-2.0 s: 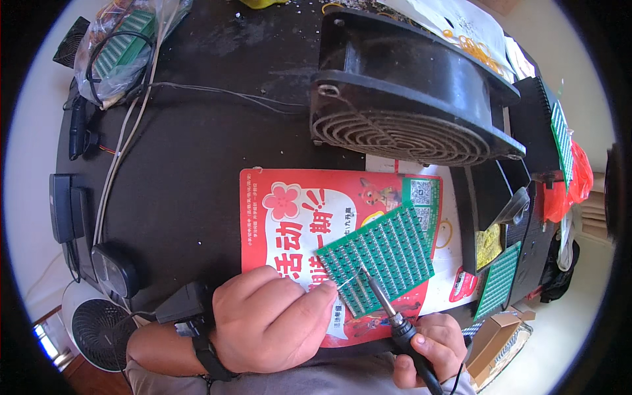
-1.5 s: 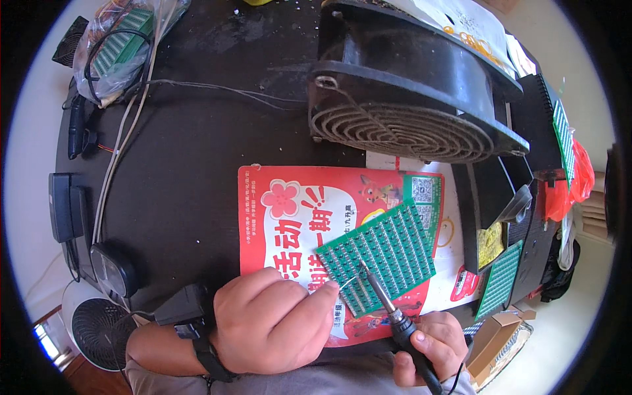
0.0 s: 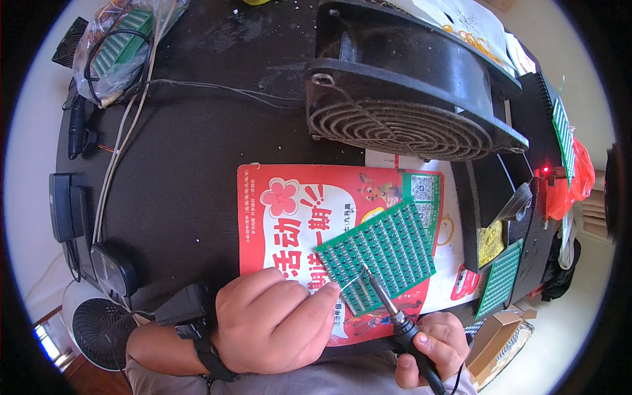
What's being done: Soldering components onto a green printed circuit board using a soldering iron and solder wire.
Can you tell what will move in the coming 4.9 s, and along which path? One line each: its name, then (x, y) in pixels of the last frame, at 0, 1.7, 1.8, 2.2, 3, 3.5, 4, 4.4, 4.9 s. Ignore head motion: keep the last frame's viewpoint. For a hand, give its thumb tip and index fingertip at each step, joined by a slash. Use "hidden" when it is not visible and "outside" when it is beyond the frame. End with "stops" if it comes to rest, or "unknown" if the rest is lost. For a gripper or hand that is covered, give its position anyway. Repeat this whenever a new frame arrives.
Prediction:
black-handled soldering iron: (404, 330) (406, 336) (406, 336) (405, 334) (408, 339) (429, 344) (522, 268) (437, 345) (406, 339)
thin silver solder wire: (351, 282) (354, 287) (353, 288) (357, 287) (360, 292) (359, 290) (344, 291) (353, 291) (353, 293)
left hand: (322, 302)/(329, 287) (320, 307)/(331, 295) (320, 307)/(331, 296) (323, 309)/(333, 298) (331, 312)/(340, 297) (343, 317)/(335, 286) (320, 308)/(321, 298) (312, 310)/(317, 308) (317, 310)/(322, 307)
right hand: (403, 352)/(422, 335) (405, 357)/(425, 339) (405, 358)/(425, 340) (404, 356)/(425, 340) (407, 361)/(429, 343) (431, 373)/(450, 352) (502, 296)/(528, 276) (423, 383)/(462, 349) (393, 355)/(422, 338)

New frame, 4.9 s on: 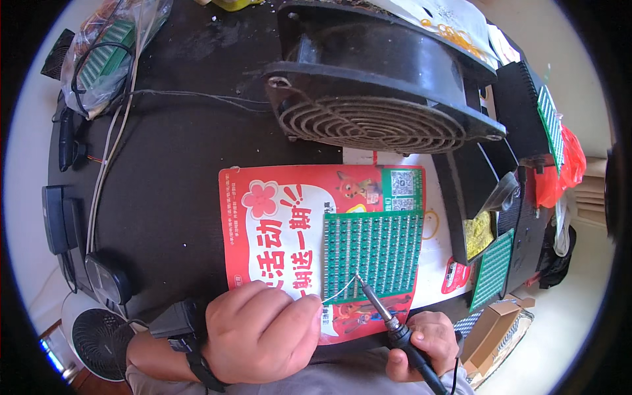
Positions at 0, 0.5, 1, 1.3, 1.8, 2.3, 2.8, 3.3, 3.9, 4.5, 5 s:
right hand: (386, 351)/(414, 333) (385, 349)/(413, 330) (386, 348)/(411, 333) (386, 349)/(413, 335) (387, 351)/(413, 339) stops

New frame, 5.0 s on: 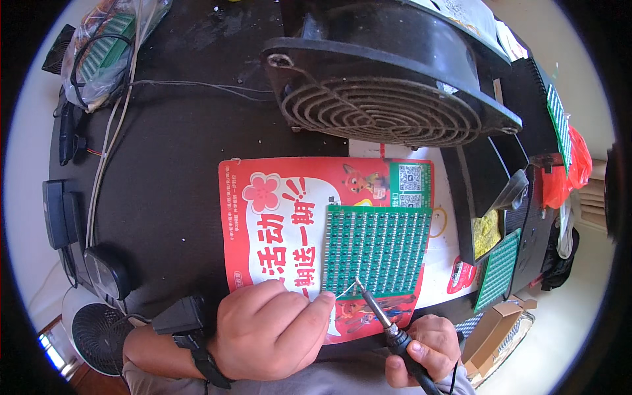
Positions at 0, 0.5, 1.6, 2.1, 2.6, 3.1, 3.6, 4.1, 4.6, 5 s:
black-handled soldering iron: (396, 339) (396, 339) (395, 340) (395, 344) (395, 344) (395, 345) (395, 349) (396, 346) (399, 349) (413, 345)
thin silver solder wire: (346, 291) (349, 290) (346, 297) (345, 297) (346, 298) (347, 298) (346, 300) stops
left hand: (312, 310)/(321, 300) (309, 312)/(325, 299) (315, 314)/(315, 317) (313, 315)/(316, 316) (317, 313)/(321, 312) (316, 314)/(322, 312) (316, 314)/(323, 311) (316, 316)/(323, 312) (311, 321)/(321, 316) (311, 303)/(314, 291)
right hand: (390, 355)/(415, 343) (390, 354)/(414, 344) (386, 358)/(412, 348) (387, 359)/(412, 353) (388, 358)/(413, 352) (387, 359)/(413, 356) (388, 362)/(413, 358) (390, 360)/(414, 354) (394, 362)/(417, 353) (411, 364)/(433, 342)

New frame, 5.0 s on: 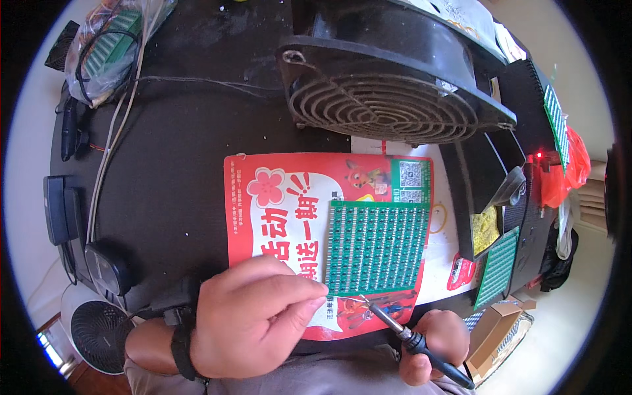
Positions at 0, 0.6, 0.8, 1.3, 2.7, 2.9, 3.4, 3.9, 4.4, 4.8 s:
black-handled soldering iron: (414, 342) (449, 332) (511, 288) (506, 246) (400, 305) (399, 304) (393, 308) (390, 313) stops
thin silver solder wire: (346, 298) (328, 298) (352, 295) (311, 284) (322, 253) (325, 251) (331, 251) (333, 257) (337, 260) (337, 260)
left hand: (313, 299)/(316, 286) (298, 300)/(293, 296) (321, 293)/(324, 289) (279, 294)/(272, 282) (282, 278)/(284, 269) (286, 274)/(287, 267) (298, 273)/(298, 268) (304, 280)/(303, 271) (307, 284)/(308, 273) (308, 283)/(310, 272)
right hand: (413, 360)/(434, 339) (453, 357)/(472, 330) (498, 315)/(523, 295) (483, 265)/(517, 241) (397, 332)/(423, 306) (394, 332)/(420, 305) (395, 335)/(419, 310) (385, 338)/(408, 317) (390, 342)/(414, 320) (388, 343)/(414, 321)

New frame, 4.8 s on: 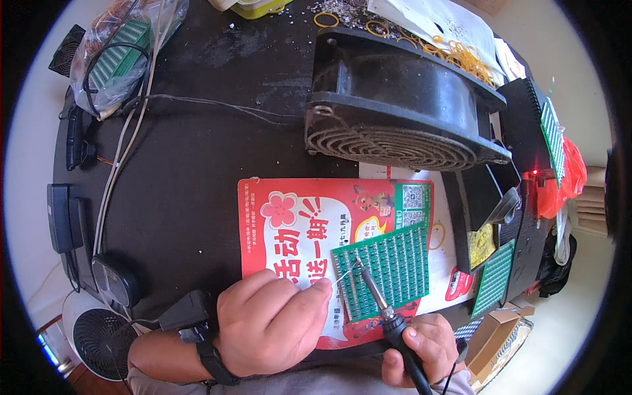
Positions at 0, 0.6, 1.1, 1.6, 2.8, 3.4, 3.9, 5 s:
green circuit board: (382, 271) (382, 271) (391, 260) (390, 267) stops
thin silver solder wire: (344, 276) (340, 286) (345, 301) (343, 306) (350, 283) (352, 285) (341, 285) (348, 296)
left hand: (316, 296)/(319, 286) (315, 303)/(320, 293) (320, 325)/(315, 318) (312, 318)/(310, 308) (315, 307)/(325, 296) (313, 309)/(328, 297) (298, 298)/(301, 284) (320, 313)/(324, 307)

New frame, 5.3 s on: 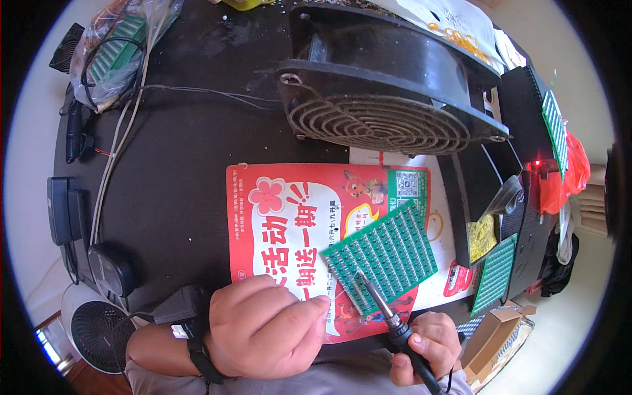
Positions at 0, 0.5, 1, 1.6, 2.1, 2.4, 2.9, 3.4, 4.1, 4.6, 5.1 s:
black-handled soldering iron: (399, 332) (398, 331) (400, 334) (399, 334) (402, 336) (402, 337) (398, 332) (403, 336) (451, 332) (517, 259) (417, 335)
thin silver solder wire: (342, 291) (345, 295) (347, 295) (350, 296) (352, 297) (352, 297) (347, 288) (351, 293) (347, 297) (351, 302) (343, 300)
left hand: (314, 310)/(318, 302) (318, 312)/(320, 310) (319, 312)/(323, 308) (322, 316)/(326, 311) (322, 317)/(326, 311) (324, 317)/(328, 311) (319, 308)/(322, 303) (321, 307)/(326, 304) (342, 315)/(325, 303) (315, 315)/(318, 305) (281, 298)/(276, 290)
right hand: (392, 354)/(412, 335) (392, 355)/(413, 338) (394, 356)/(413, 340) (393, 356)/(412, 341) (398, 357)/(417, 338) (399, 356)/(416, 339) (392, 353)/(412, 335) (396, 359)/(416, 340) (439, 372)/(470, 337) (493, 293)/(526, 272) (402, 359)/(437, 337)

